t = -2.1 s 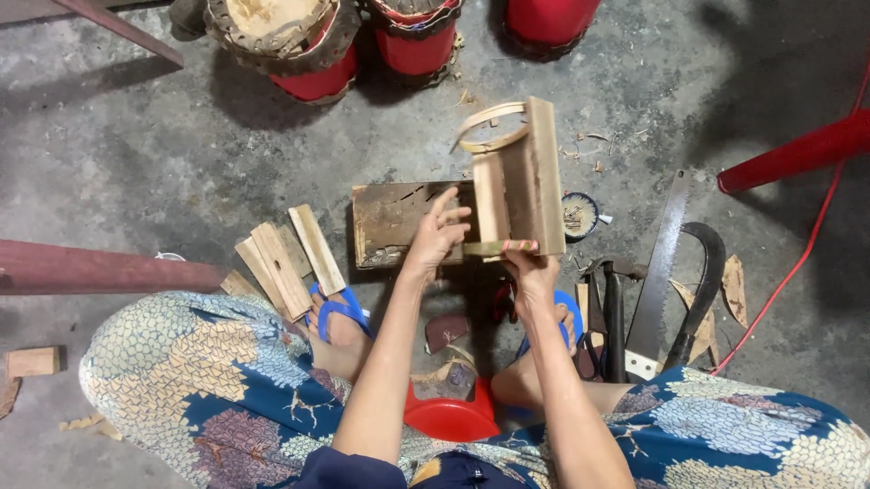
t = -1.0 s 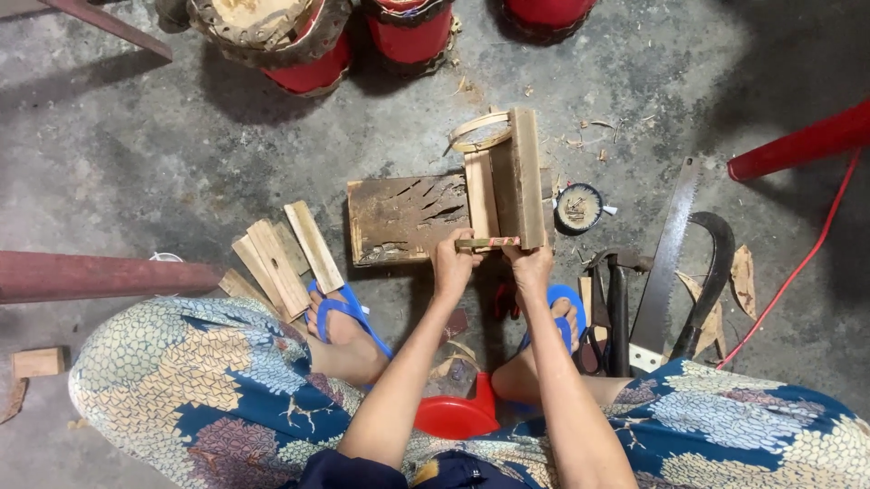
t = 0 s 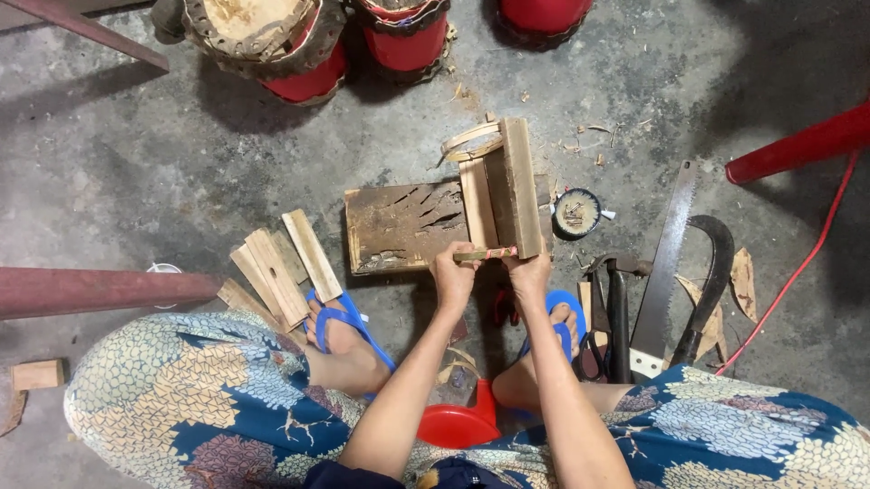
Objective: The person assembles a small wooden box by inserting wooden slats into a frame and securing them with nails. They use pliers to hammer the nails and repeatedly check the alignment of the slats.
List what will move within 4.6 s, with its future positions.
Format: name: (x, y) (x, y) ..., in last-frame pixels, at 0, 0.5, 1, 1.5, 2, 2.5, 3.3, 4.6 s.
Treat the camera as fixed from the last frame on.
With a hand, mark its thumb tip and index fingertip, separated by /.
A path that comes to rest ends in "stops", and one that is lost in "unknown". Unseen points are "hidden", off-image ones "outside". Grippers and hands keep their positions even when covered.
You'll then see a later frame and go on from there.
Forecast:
right hand: (502, 253)/(522, 238) (559, 254)/(564, 239) (588, 233)/(589, 230) (576, 220)/(579, 213) (579, 219)/(584, 217) (591, 205)/(591, 199) (588, 214)/(589, 208) (524, 255)/(526, 247)

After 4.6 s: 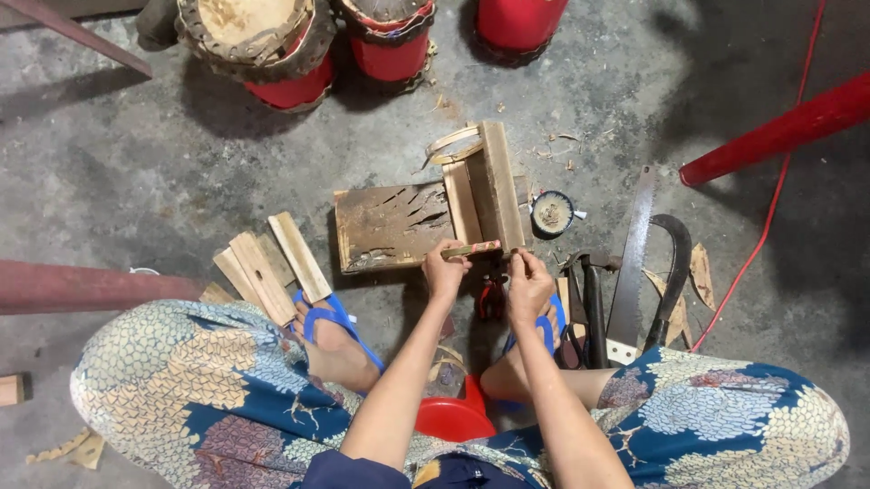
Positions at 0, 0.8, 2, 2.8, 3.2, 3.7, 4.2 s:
left hand: (457, 251)/(464, 246) (460, 246)/(467, 246) (460, 245)/(465, 244) (465, 260)/(460, 259) (475, 253)/(475, 260) (472, 256)/(469, 261) (472, 259)/(470, 265)
right hand: (513, 258)/(515, 250) (476, 249)/(477, 250) (480, 255)/(485, 260) stops

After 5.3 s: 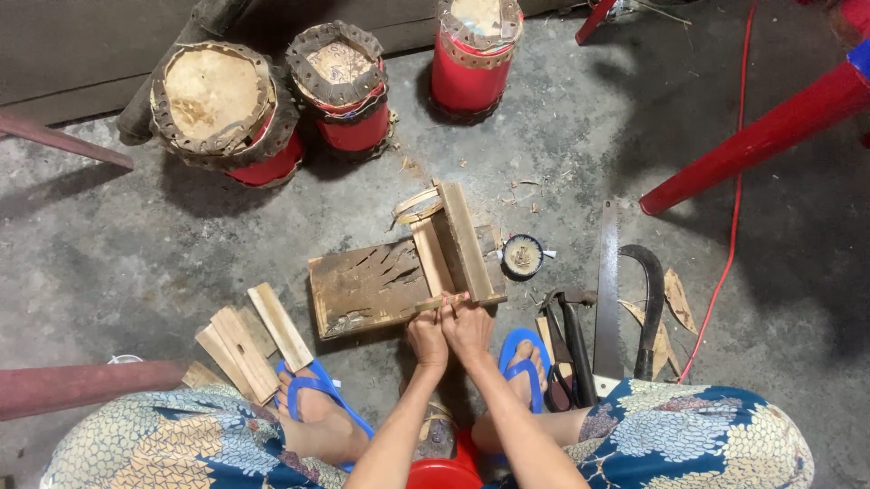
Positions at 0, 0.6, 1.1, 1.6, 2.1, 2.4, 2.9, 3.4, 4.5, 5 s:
left hand: (442, 310)/(440, 318) (443, 309)/(442, 317) (442, 308)/(439, 314) (443, 305)/(436, 311) (444, 307)/(437, 316) (443, 306)/(438, 319) (443, 309)/(441, 314) (434, 306)/(448, 316) (447, 309)/(448, 301) (447, 309)/(448, 300)

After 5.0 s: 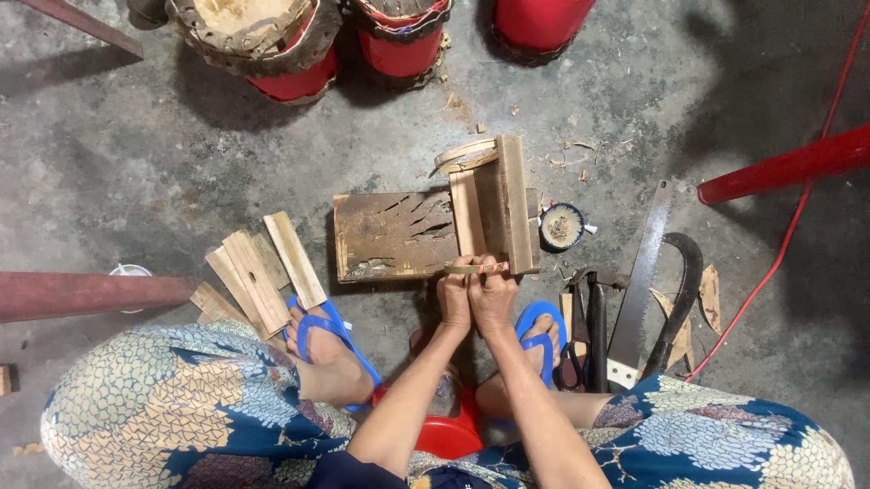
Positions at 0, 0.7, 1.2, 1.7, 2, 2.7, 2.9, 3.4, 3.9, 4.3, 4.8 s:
left hand: (482, 271)/(484, 262) (475, 264)/(478, 263) (473, 263)/(475, 268) (471, 264)/(473, 269) (469, 264)/(474, 268) (469, 266)/(474, 271) (472, 264)/(473, 270) (471, 266)/(472, 266) (469, 272)/(470, 254) (466, 275)/(466, 256) (467, 282)/(462, 275)
right hand: (477, 269)/(479, 271) (472, 322)/(519, 294) (489, 326)/(503, 313) (494, 299)/(507, 281) (495, 297)/(505, 279) (494, 300)/(501, 282) (493, 307)/(505, 287) (496, 297)/(507, 282) (493, 302)/(504, 282) (495, 299)/(505, 280) (490, 300)/(500, 292)

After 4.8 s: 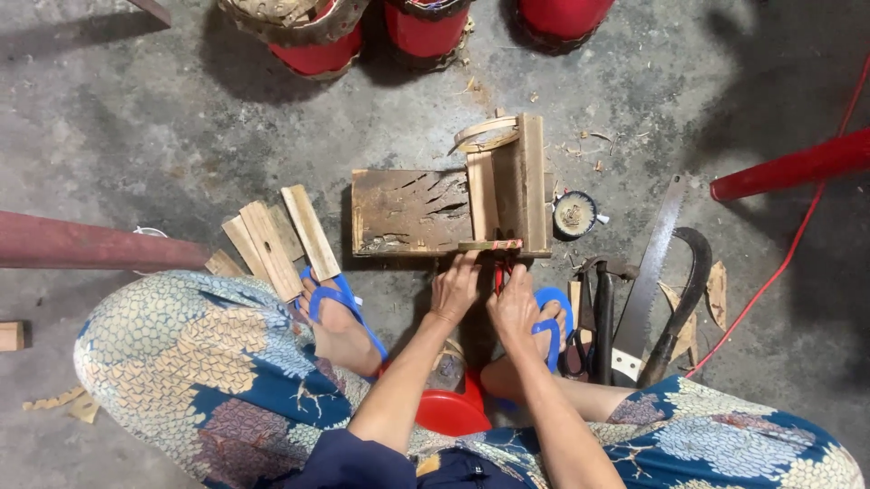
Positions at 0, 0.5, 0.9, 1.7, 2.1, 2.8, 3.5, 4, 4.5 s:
red-handled pliers: (503, 273) (506, 273) (503, 270) (510, 274) (513, 266) (506, 273) (518, 268) (508, 275) (522, 279)
left hand: (480, 267)/(475, 259) (468, 244)/(466, 236) (466, 244)/(466, 237) (468, 243)/(469, 242) (469, 243)/(470, 240) (472, 242)/(472, 239) (472, 242)/(473, 239) (473, 241)/(473, 238) (486, 239)/(479, 232)
right hand: (502, 285)/(512, 278) (501, 281)/(514, 275) (502, 284)/(515, 271) (508, 283)/(521, 276) (508, 276)/(522, 272) (504, 282)/(518, 277) (507, 281)/(524, 267) (504, 289)/(519, 280) (502, 294)/(528, 290)

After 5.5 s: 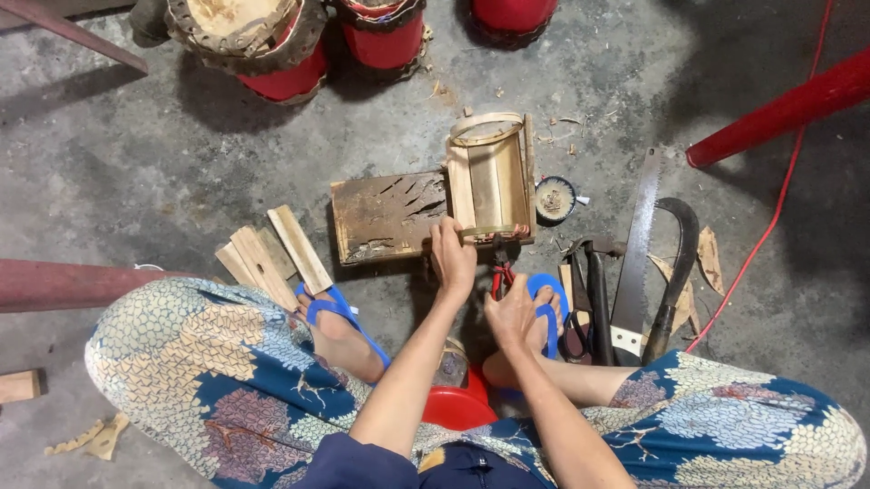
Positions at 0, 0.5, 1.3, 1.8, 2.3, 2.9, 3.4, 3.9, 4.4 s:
wooden slat frame with bamboo hoops: (489, 181) (473, 177) (480, 182) (478, 180) (481, 182) (490, 183) (509, 176) (521, 180) (487, 174)
red-handled pliers: (502, 274) (486, 272) (480, 275) (486, 273) (474, 304) (498, 319) stops
left hand: (468, 235)/(460, 233) (444, 236)/(445, 236) (443, 238)/(445, 240) (441, 237)/(442, 239) (447, 239)/(446, 240) (460, 235)/(456, 235) (489, 208)/(485, 207) (447, 189)/(452, 187) (453, 192)/(451, 190)
right hand: (490, 293)/(508, 282) (478, 286)/(495, 276) (476, 280)/(495, 271) (483, 277)/(496, 274) (482, 321)/(495, 301) (497, 239)/(507, 239) (521, 217)/(529, 219) (530, 220)/(530, 226) (509, 236)/(520, 224)

